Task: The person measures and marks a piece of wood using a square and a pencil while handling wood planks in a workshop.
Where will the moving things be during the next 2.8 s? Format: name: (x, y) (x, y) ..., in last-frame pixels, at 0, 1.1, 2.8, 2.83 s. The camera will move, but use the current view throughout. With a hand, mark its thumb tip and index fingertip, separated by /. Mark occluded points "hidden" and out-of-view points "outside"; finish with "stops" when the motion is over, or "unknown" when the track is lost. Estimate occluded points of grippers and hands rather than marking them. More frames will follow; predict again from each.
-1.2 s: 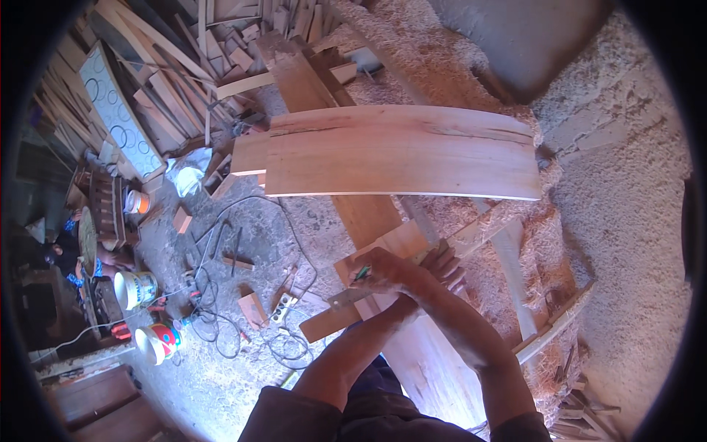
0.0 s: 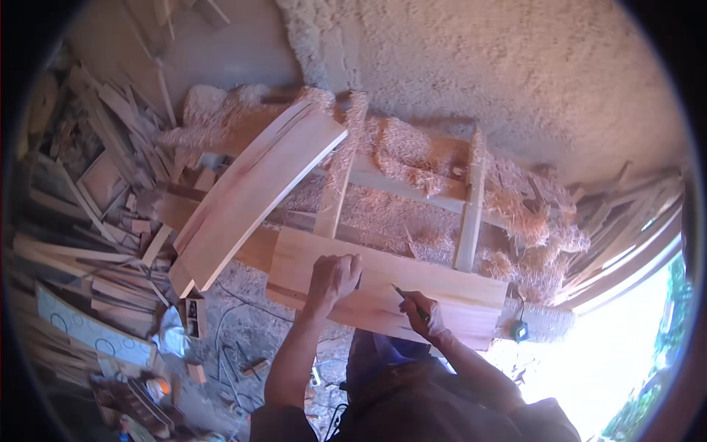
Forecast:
metal try square: (358, 278) (508, 299) (549, 204) (539, 198)
green pencil: (412, 304) (483, 370) hidden hidden
left hand: (357, 260)/(348, 270) (450, 336)/(456, 324) (369, 383)/(366, 386) (369, 385)/(366, 388)
right hand: (408, 300)/(404, 296) (513, 342)/(513, 343) (543, 223)/(543, 208) (543, 217)/(540, 207)

